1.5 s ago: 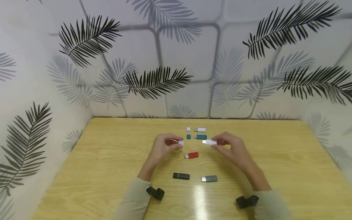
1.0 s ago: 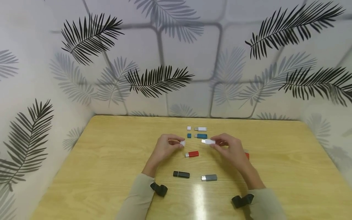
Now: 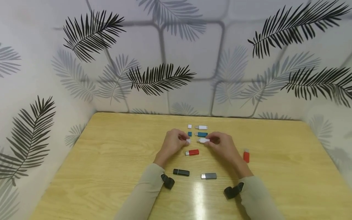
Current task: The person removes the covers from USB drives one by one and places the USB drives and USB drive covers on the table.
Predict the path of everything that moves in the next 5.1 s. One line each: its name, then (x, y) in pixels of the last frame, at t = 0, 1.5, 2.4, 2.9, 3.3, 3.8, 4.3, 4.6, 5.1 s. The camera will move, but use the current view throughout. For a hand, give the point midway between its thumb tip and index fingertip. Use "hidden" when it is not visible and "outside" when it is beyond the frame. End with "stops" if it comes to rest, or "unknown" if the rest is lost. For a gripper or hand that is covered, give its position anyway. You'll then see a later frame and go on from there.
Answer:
red USB drive: (193, 152) (193, 152) (193, 153) (192, 154) (193, 156) (195, 157) (198, 155) (199, 154) (201, 151)
clear USB cap: (187, 153) (187, 153) (187, 154) (186, 154) (187, 156) (189, 156) (192, 154) (192, 152) (194, 150)
left hand: (189, 138) (187, 142) (189, 150) (187, 151) (188, 152) (191, 152) (193, 152) (193, 150) (195, 148)
right hand: (204, 138) (209, 141) (203, 144) (198, 149) (195, 152) (196, 155) (198, 153) (199, 152) (200, 150)

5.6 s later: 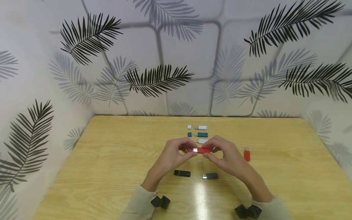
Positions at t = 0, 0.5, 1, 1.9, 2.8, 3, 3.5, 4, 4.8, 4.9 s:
red USB drive: (202, 150) (203, 150) (203, 150) (203, 151) (219, 141) (221, 139) (219, 140) (217, 141) (211, 143) (212, 142)
clear USB cap: (195, 150) (196, 150) (196, 150) (196, 151) (179, 140) (180, 139) (183, 140) (184, 140) (185, 143) (186, 143)
left hand: (197, 148) (197, 147) (198, 148) (197, 148) (181, 138) (182, 137) (184, 138) (186, 138) (187, 140) (188, 141)
right hand: (201, 149) (203, 148) (203, 149) (204, 150) (219, 142) (220, 140) (218, 140) (216, 141) (212, 142) (212, 141)

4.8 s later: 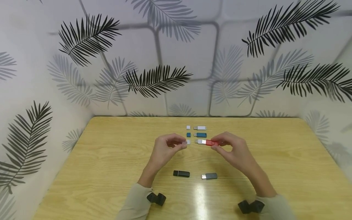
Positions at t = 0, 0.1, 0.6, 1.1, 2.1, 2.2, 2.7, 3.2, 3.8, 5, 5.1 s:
red USB drive: (210, 143) (211, 142) (209, 144) (207, 146) (203, 149) stops
clear USB cap: (184, 143) (185, 143) (185, 146) (185, 148) (187, 149) stops
right hand: (210, 142) (211, 141) (209, 142) (206, 144) (203, 146) (203, 147) (203, 146) (203, 146) (203, 146) (211, 144) (213, 144)

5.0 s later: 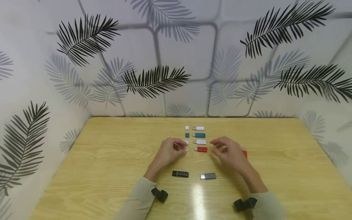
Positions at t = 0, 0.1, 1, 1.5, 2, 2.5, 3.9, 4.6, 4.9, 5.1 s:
red USB drive: (245, 155) (245, 155) (245, 155) (244, 155) (244, 154) (243, 156) (234, 157) (228, 155) (226, 154) (223, 154)
clear USB cap: (244, 149) (244, 149) (244, 149) (244, 149) (240, 150) (237, 153) (228, 154) (221, 154) (219, 153) (216, 152)
left hand: (187, 146) (187, 146) (193, 144) (198, 146) (205, 148) (212, 149) (224, 150) (221, 151) (218, 151) (215, 150)
right hand: (209, 144) (211, 144) (231, 141) (239, 149) (239, 152) (238, 154) (230, 155) (224, 154) (223, 152) (220, 151)

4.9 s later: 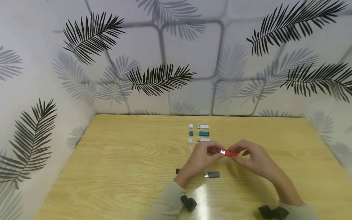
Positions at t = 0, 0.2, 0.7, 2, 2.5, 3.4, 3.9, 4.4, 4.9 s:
red USB drive: (230, 153) (227, 153) (220, 151) (209, 150) (208, 151) (217, 147) (214, 150) (210, 153) (208, 156)
clear USB cap: (223, 152) (220, 151) (214, 150) (203, 149) (202, 151) (190, 144) (188, 148) (187, 153) (189, 155)
left hand: (222, 150) (219, 149) (213, 148) (204, 147) (202, 148) (191, 142) (190, 145) (189, 150) (190, 152)
right hand: (227, 151) (225, 150) (220, 149) (209, 148) (208, 149) (216, 145) (213, 148) (210, 151) (208, 153)

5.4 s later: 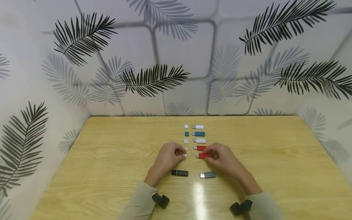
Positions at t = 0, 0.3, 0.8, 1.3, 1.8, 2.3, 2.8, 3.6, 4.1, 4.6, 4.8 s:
black USB drive: (180, 173) (180, 173) (180, 173) (180, 173) (180, 173) (180, 173) (180, 172) (183, 164) (186, 163) (190, 161) (191, 160)
left hand: (186, 152) (187, 152) (187, 151) (186, 149) (183, 153) (178, 162) (179, 167) (181, 160) (184, 159) (187, 157) (188, 157)
right hand: (203, 153) (202, 153) (203, 153) (202, 151) (202, 150) (201, 151) (196, 154) (191, 159) (190, 161) (194, 159) (194, 158)

